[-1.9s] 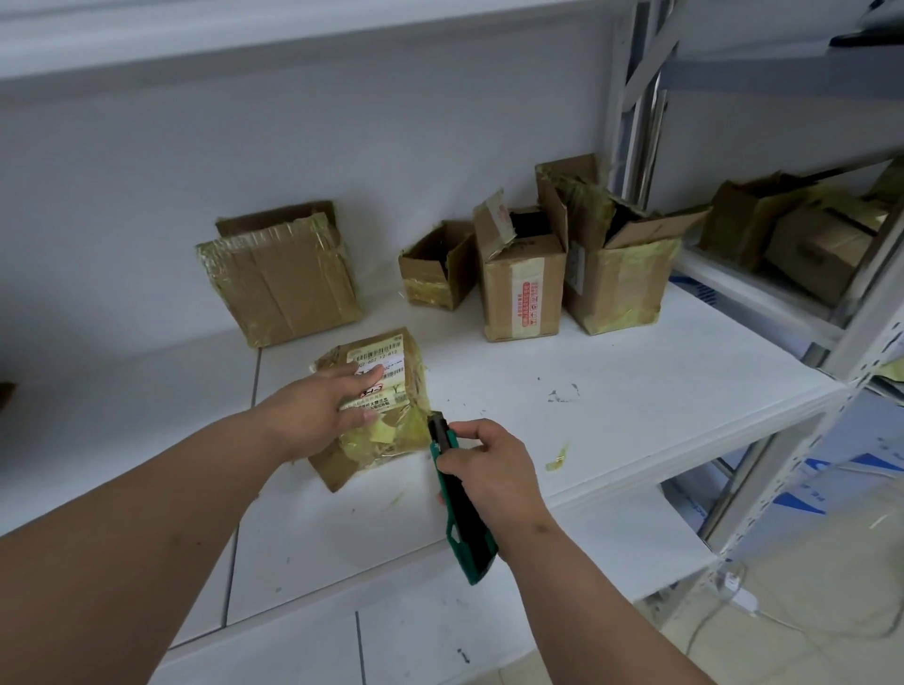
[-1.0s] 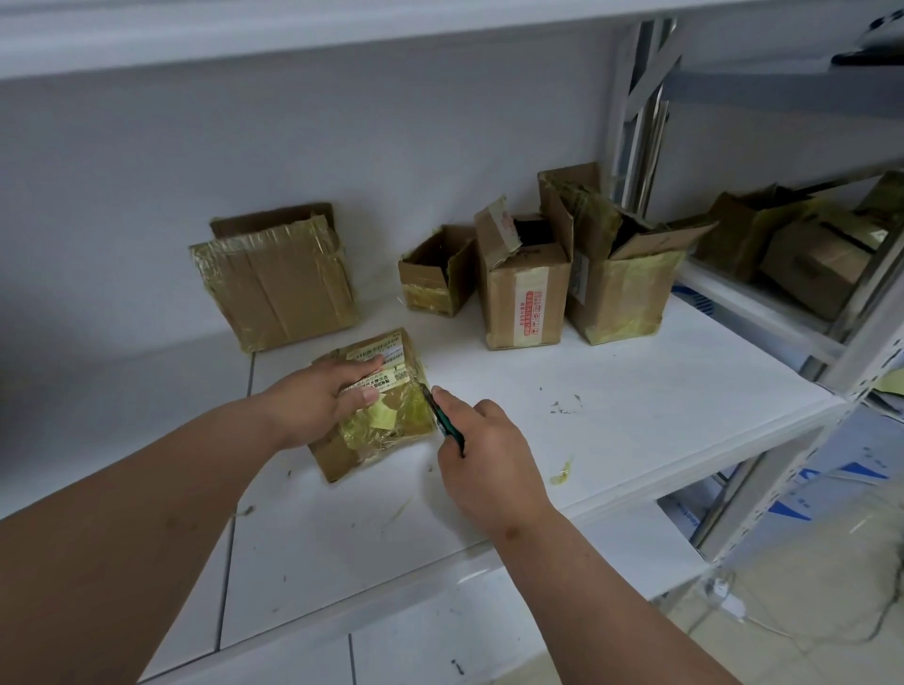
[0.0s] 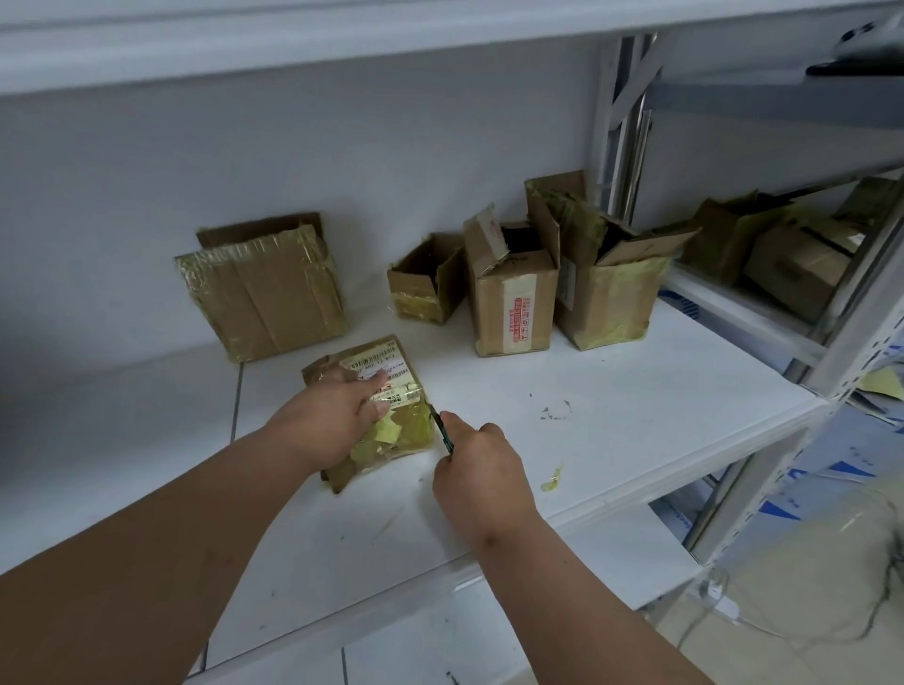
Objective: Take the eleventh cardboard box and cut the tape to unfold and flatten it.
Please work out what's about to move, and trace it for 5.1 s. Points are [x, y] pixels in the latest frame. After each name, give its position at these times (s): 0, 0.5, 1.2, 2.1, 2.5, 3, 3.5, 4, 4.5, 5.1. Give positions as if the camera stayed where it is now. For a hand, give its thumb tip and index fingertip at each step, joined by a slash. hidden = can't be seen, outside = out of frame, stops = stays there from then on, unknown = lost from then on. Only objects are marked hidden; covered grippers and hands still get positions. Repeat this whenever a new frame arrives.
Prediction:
small yellow-taped cardboard box with white label: [370, 411] [358, 409] [365, 417] [365, 418] [368, 418] [354, 421] [315, 425] [302, 417] [295, 418] [305, 416]
green and black utility knife: [446, 439] [434, 424] [428, 418] [435, 420] [445, 438] [470, 514] [457, 476] [455, 470] stops
left hand: [381, 397]/[383, 373] [353, 373]/[357, 372] [362, 386]/[363, 359] [384, 384]/[378, 357] [393, 391]/[382, 361] [364, 399]/[366, 363] [350, 416]/[330, 399] [256, 438]/[289, 409] [273, 443]/[290, 398] [300, 463]/[300, 400]
right hand: [466, 463]/[437, 429] [439, 426]/[423, 375] [443, 422]/[415, 373] [446, 428]/[416, 386] [464, 458]/[441, 445] [463, 486]/[426, 483] [453, 443]/[430, 412] [466, 436]/[458, 404] [374, 472]/[355, 455] [375, 491]/[344, 455]

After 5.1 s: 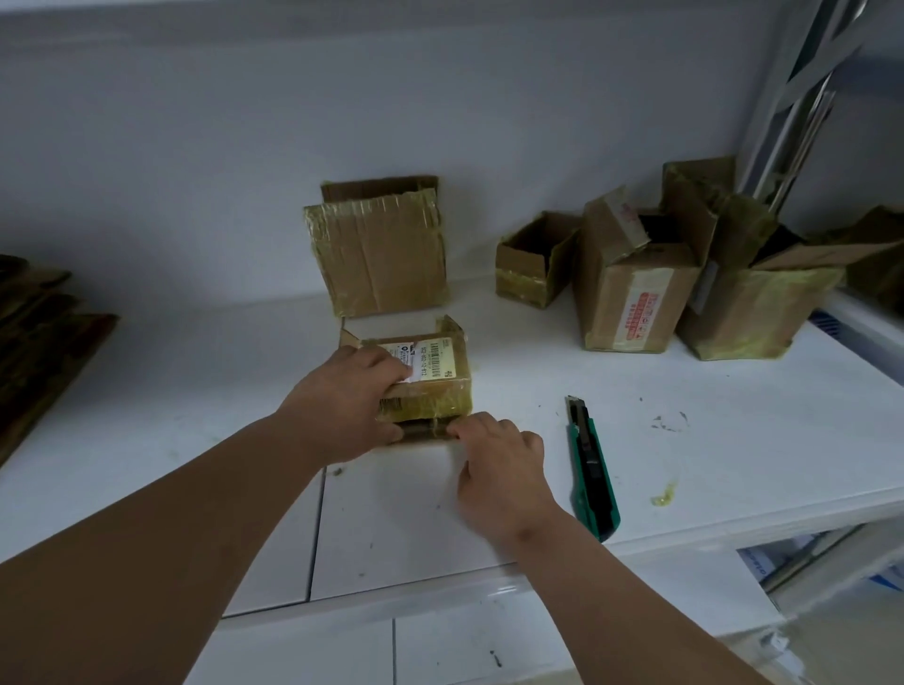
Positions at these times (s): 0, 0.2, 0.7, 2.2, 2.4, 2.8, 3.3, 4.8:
small yellow-taped cardboard box with white label: [414, 381] [406, 390] [408, 374] [425, 384] [427, 389] [422, 420] [421, 449] [419, 447]
left hand: [405, 426]/[410, 364] [388, 416]/[403, 363] [383, 396]/[396, 349] [366, 400]/[379, 315] [350, 407]/[393, 357] [373, 448]/[409, 417] [408, 477]/[397, 421] [426, 441]/[403, 390]
right hand: [475, 468]/[444, 426] [474, 467]/[440, 446] [456, 409]/[476, 373] [487, 389]/[470, 382] [495, 404]/[471, 396] [479, 441]/[472, 421] [487, 469]/[486, 403] [429, 431]/[458, 380]

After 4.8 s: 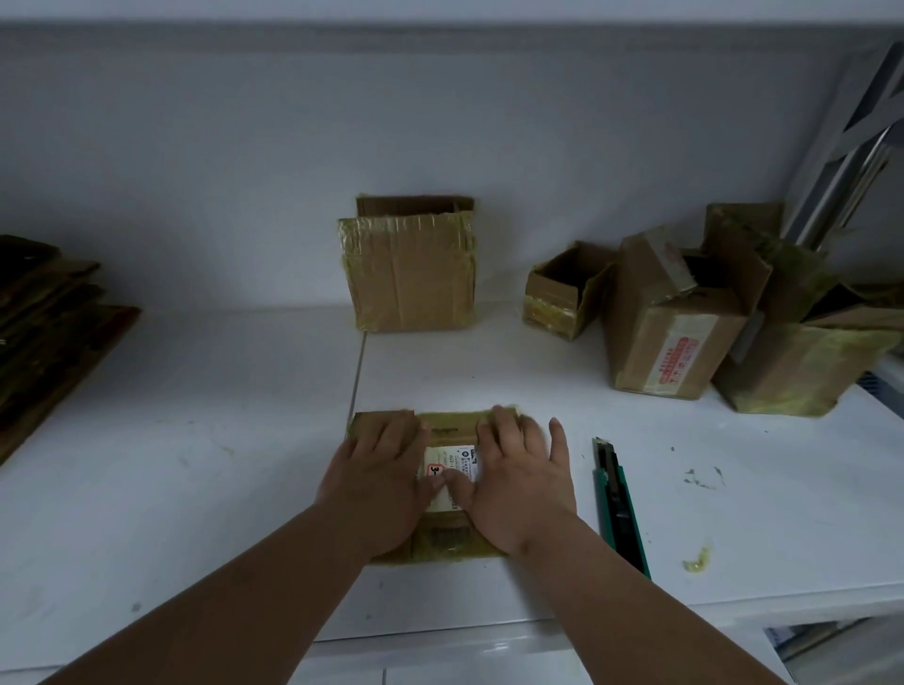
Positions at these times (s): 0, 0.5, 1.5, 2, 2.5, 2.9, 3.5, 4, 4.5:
small yellow-taped cardboard box with white label: [438, 480] [436, 482] [466, 506] [479, 438] [446, 554] [442, 551] [405, 521] [59, 559] outside
left hand: [449, 478]/[425, 416] [447, 489]/[420, 424] [445, 527]/[413, 426] [415, 431]/[388, 322] [383, 540]/[404, 520] [457, 596]/[400, 490] [367, 452]/[375, 433] outside outside
right hand: [450, 463]/[482, 411] [448, 481]/[479, 428] [538, 502]/[518, 478] [565, 453]/[530, 422] [493, 573]/[467, 548] [444, 653]/[453, 508] [437, 553]/[421, 494] [238, 513]/[194, 519] outside

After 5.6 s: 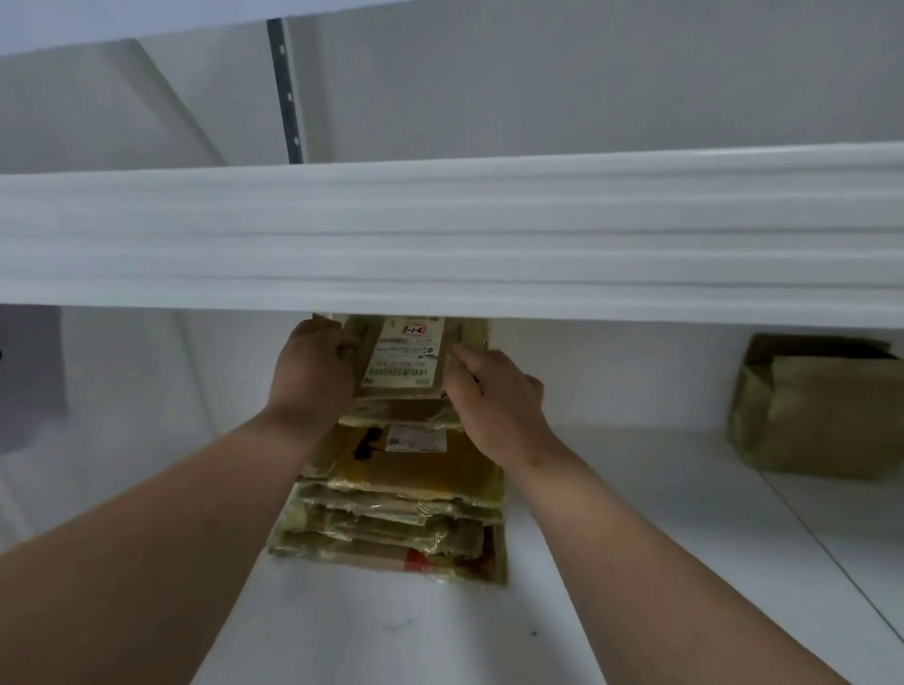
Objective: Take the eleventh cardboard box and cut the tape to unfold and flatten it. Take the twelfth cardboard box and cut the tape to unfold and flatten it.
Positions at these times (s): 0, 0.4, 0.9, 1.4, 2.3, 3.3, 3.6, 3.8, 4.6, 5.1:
small yellow-taped cardboard box with white label: [404, 356] [415, 415] [417, 423] [420, 430] [402, 365] stops
left hand: [337, 347]/[354, 352] [372, 427]/[373, 431] [400, 440]/[390, 414] [415, 460]/[388, 420] [657, 453]/[634, 426] outside outside outside outside outside
right hand: [451, 357]/[431, 368] [431, 442]/[440, 419] [413, 458]/[427, 442] [412, 482]/[444, 433] [712, 542]/[706, 486] outside outside outside outside outside

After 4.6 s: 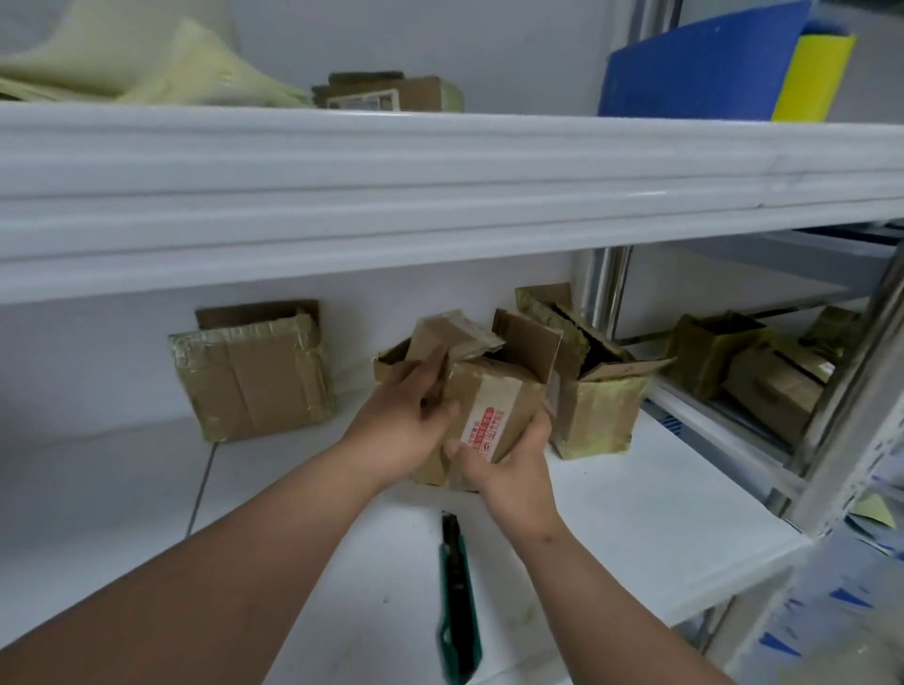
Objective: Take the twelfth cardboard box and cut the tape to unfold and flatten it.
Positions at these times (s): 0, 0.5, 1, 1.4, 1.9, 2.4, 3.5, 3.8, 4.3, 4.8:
green and black utility knife: [458, 600] [458, 600] [458, 600] [455, 614] [424, 542] [418, 515] [421, 534] [427, 553] [443, 550] [452, 590]
cardboard box with red-printed white tape: [483, 395] [339, 464] [226, 591] [273, 557] [275, 552] [272, 547] [266, 539] [268, 535] [270, 534] [319, 529]
left hand: [460, 394]/[445, 335] [234, 490]/[276, 435] [209, 660]/[244, 510] [323, 525]/[310, 472] [329, 501]/[304, 462] [326, 483]/[305, 457] [318, 460]/[302, 468] [331, 448]/[304, 462] [327, 445]/[296, 466] [368, 522]/[323, 469]
right hand: [449, 447]/[507, 399] [253, 514]/[432, 445] [295, 508]/[282, 568] [430, 563]/[454, 532] [434, 562]/[420, 533] [409, 506]/[389, 495] [401, 533]/[416, 544] [412, 554]/[428, 563] [431, 551]/[438, 554] [437, 538]/[424, 536]

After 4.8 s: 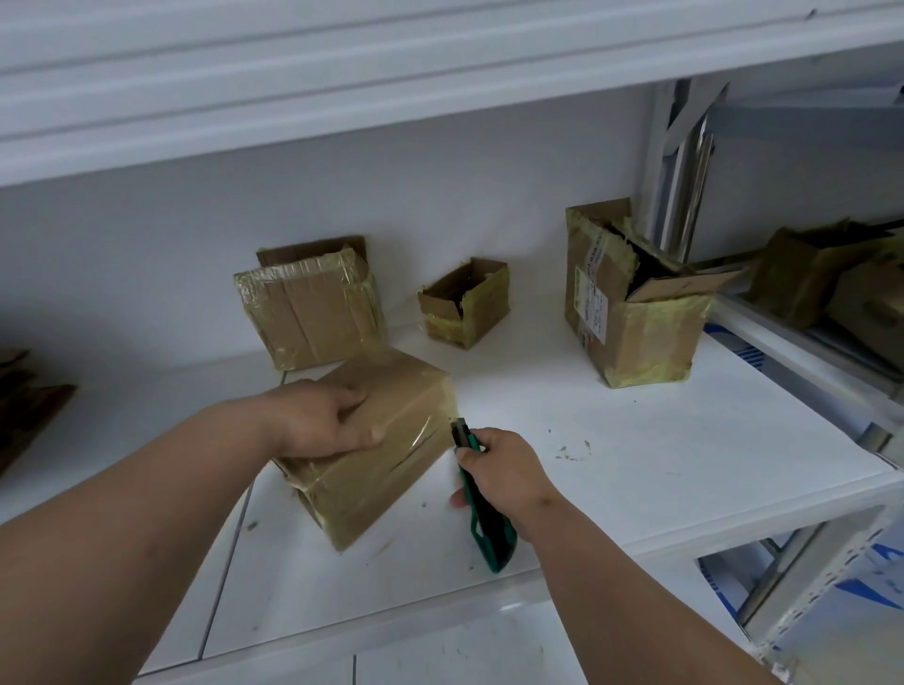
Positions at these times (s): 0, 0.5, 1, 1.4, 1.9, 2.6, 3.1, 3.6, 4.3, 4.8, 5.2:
green and black utility knife: [482, 497] [471, 486] [451, 483] [432, 515] [420, 529] [434, 576] [482, 550] [454, 476] [448, 466] [446, 466] [448, 480]
cardboard box with red-printed white tape: [364, 441] [363, 443] [354, 434] [355, 434] [347, 434] [353, 422] [349, 420] [357, 416] [346, 415] stops
left hand: [398, 431]/[365, 389] [383, 435]/[364, 388] [388, 431]/[364, 390] [388, 433]/[364, 390] [314, 505]/[348, 418] [392, 439]/[375, 392] [393, 436]/[382, 383] [393, 415]/[394, 373] [390, 417]/[392, 376] [392, 416]/[393, 377] [388, 394]/[390, 367]
right hand: [470, 453]/[459, 451] [464, 443]/[470, 434] [455, 442]/[458, 435] [420, 467]/[421, 454] [398, 477]/[397, 464] [413, 515]/[416, 503] [476, 494]/[470, 470] [447, 477]/[443, 430] [449, 473]/[442, 429] [452, 474]/[445, 424] [460, 490]/[446, 448]

